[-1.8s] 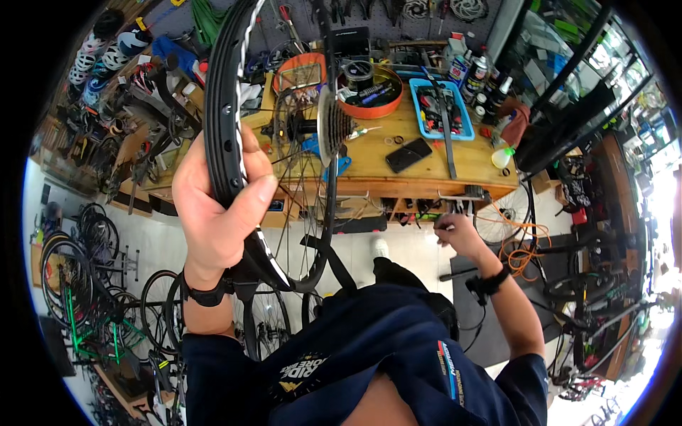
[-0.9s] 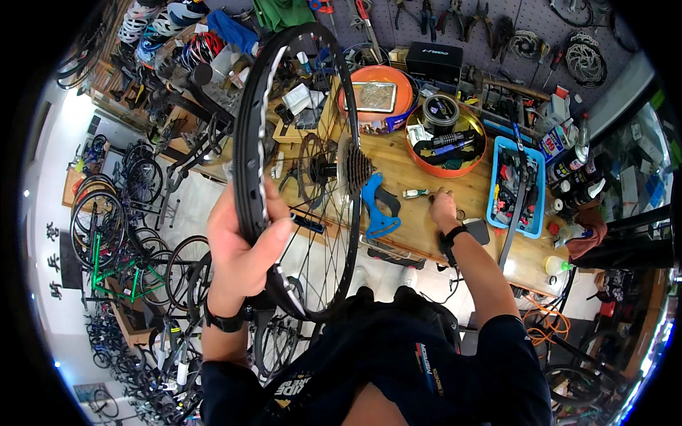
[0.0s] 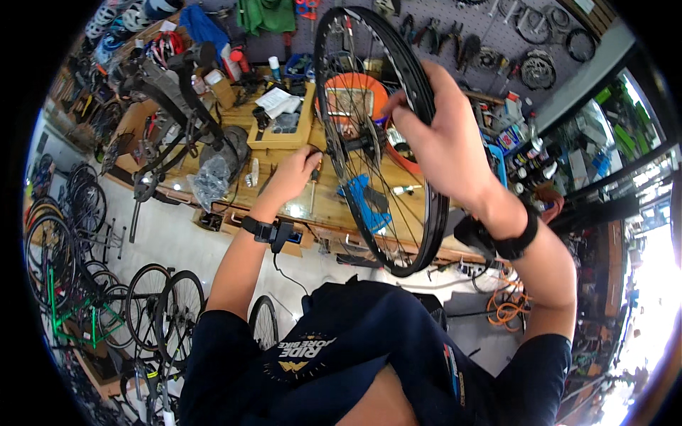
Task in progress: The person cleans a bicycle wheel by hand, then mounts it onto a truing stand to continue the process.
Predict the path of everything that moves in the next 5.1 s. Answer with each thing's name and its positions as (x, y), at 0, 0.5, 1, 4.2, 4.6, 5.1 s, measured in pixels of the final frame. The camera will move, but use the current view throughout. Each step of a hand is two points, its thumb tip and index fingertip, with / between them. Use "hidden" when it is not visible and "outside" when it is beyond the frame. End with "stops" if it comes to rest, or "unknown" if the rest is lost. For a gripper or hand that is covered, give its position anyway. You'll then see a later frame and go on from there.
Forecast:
black bicycle rear wheel: (373, 142) (403, 128) (514, 146) hidden (153, 62) (148, 62)
quick-release skewer: (318, 152) (288, 143) (282, 140) hidden hidden hidden
left hand: (319, 157)/(316, 149) (271, 157)/(271, 145) (277, 148)/(281, 137) (107, 101)/(113, 90) (130, 73)/(143, 73) (127, 78)/(140, 75)
right hand: (402, 108)/(408, 71) (482, 76)/(474, 32) (654, 132)/(647, 106) unknown

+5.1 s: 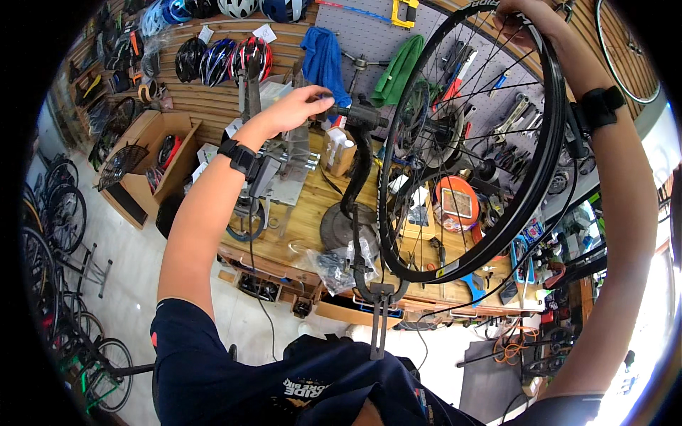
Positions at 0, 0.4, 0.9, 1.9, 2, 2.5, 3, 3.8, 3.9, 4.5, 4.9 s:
black bicycle rear wheel: (458, 138) (446, 139) (444, 143) (443, 142) (440, 143) (443, 153) (447, 152) (436, 144) (440, 145) (433, 155) (406, 145)
left hand: (330, 96)/(329, 101) (337, 87)/(325, 108) (336, 84)/(324, 117) (335, 93)/(330, 110) (334, 88)/(322, 117) (333, 91)/(321, 118) (336, 87)/(318, 118) (336, 88)/(318, 121) (336, 89)/(320, 119) (326, 93)/(330, 91) (542, 153)/(519, 136)
right hand: (500, 8)/(502, 15) (497, 18)/(497, 23) (484, 20)/(485, 26) (488, 21)/(487, 24) (482, 20)/(480, 24) (484, 19)/(480, 23) (484, 16)/(482, 22) (465, 8)/(465, 13) (465, 8)/(466, 14) (488, 22)/(482, 23) (480, 40)/(476, 21)

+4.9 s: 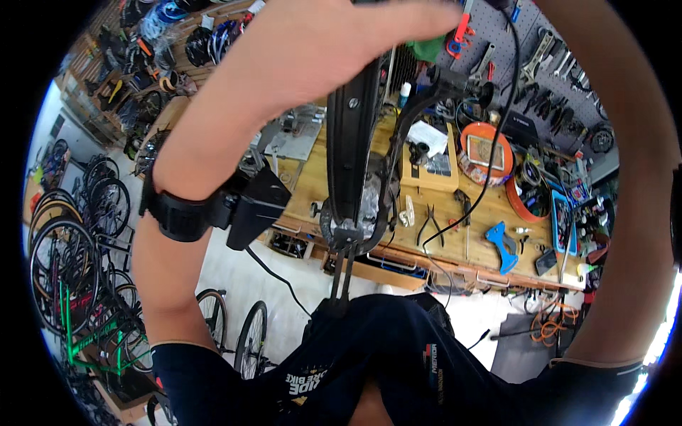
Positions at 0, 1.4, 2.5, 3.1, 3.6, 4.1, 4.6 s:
black bicycle rear wheel: (360, 75) (353, 70) (357, 71) (356, 66) (384, 86) stops
left hand: outside (357, 30)/outside (371, 45)/(377, 3) (385, 44)/(385, 4) (282, 36)/(286, 65) (282, 46)/(291, 49) (273, 39)/(293, 49)
right hand: outside (493, 88)/(473, 121) (495, 86)/(476, 102) (491, 86)/(469, 107) (494, 82)/(483, 106) (496, 84)/(485, 85) (505, 87)/(496, 80)

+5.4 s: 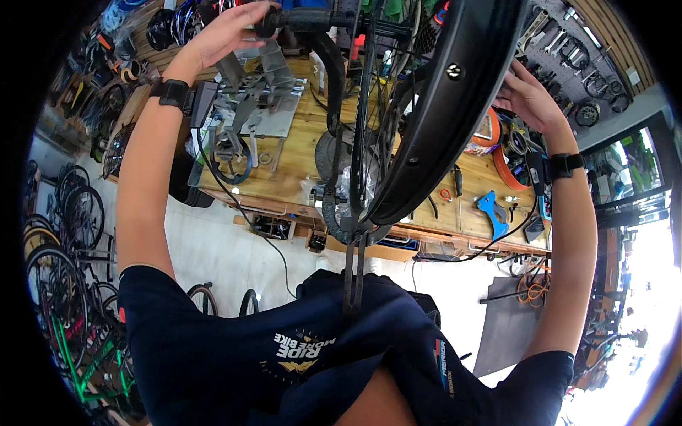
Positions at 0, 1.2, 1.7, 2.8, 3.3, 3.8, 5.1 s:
black bicycle rear wheel: (421, 75) (421, 75) (421, 75) (369, 62) (394, 61) (410, 79) (386, 90)
red spoke wrench: (445, 195) (445, 195) (445, 195) (457, 242) (439, 297) (447, 265) (443, 250)
left hand: (267, 9)/(279, 7) (259, 1)/(269, 10) (245, 144)/(250, 144) (316, 186)/(319, 161) (275, 121)/(333, 91) (350, 200)/(347, 157) (340, 203)/(336, 155)
right hand: (507, 69)/(495, 56) (496, 50)/(487, 63) (454, 169)/(458, 165) (452, 246)/(456, 246) (435, 299)/(438, 301) (443, 266)/(447, 266) (441, 254)/(444, 253)

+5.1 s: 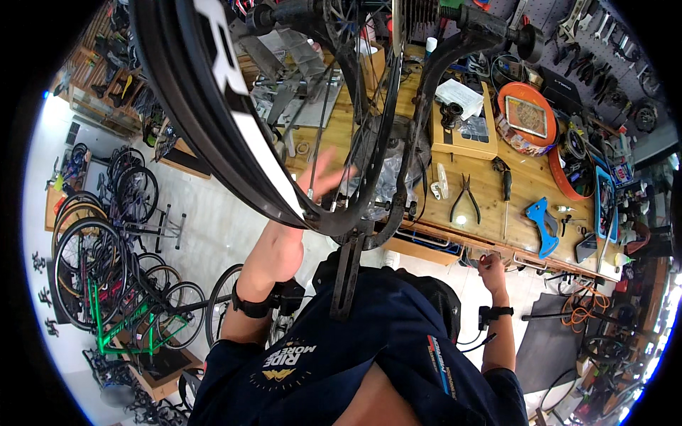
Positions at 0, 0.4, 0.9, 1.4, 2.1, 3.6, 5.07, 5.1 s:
black bicycle rear wheel: (293, 75) (295, 73) (295, 79) (294, 72) (290, 73) (301, 66) (321, 61) (320, 62)
red spoke wrench: (483, 259) (483, 259) (482, 267) (484, 273) (481, 275) (375, 166) (363, 162) (368, 164)
left hand: (294, 203)/(327, 149) (229, 194)/(300, 140) (245, 198)/(293, 144) (318, 188)/(325, 143) (323, 191)/(331, 144) (359, 157)/(365, 135) stops
right hand: (481, 263)/(485, 262) (479, 265)/(483, 264) (479, 268)/(483, 268) (481, 275)/(486, 273) (477, 276)/(481, 276) (362, 172)/(360, 165) (353, 178)/(357, 178) (354, 176)/(361, 176)

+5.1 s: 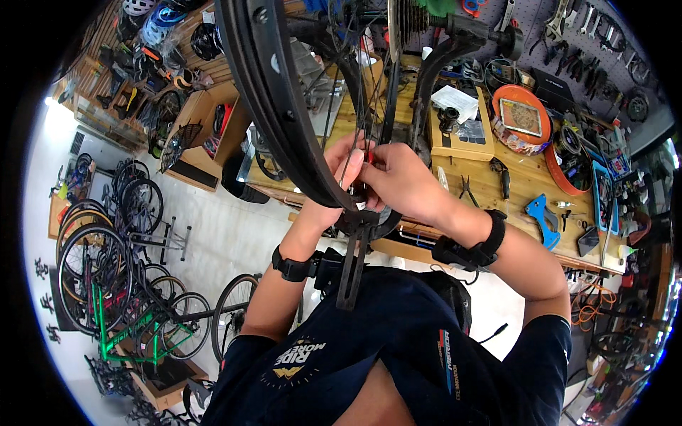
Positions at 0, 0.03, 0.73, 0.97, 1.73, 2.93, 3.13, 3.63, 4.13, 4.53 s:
red spoke wrench: (367, 158) (371, 159) (370, 161) (368, 163) (367, 177) (370, 159) (372, 160) (397, 159) (381, 170) (374, 162)
left hand: (360, 150)/(369, 136) (361, 150)/(368, 135) (358, 153)/(363, 138) (361, 154)/(366, 137) (365, 157)/(352, 130) (363, 159)/(358, 135) (367, 158)/(358, 134) stops
right hand: (358, 173)/(362, 176) (359, 172)/(365, 174) (369, 170)/(357, 176) (360, 172)/(361, 176) (360, 170)/(355, 166) (361, 170)/(354, 172) (363, 168)/(361, 171) (391, 154)/(384, 151) (373, 165)/(370, 164) (364, 170)/(361, 173)

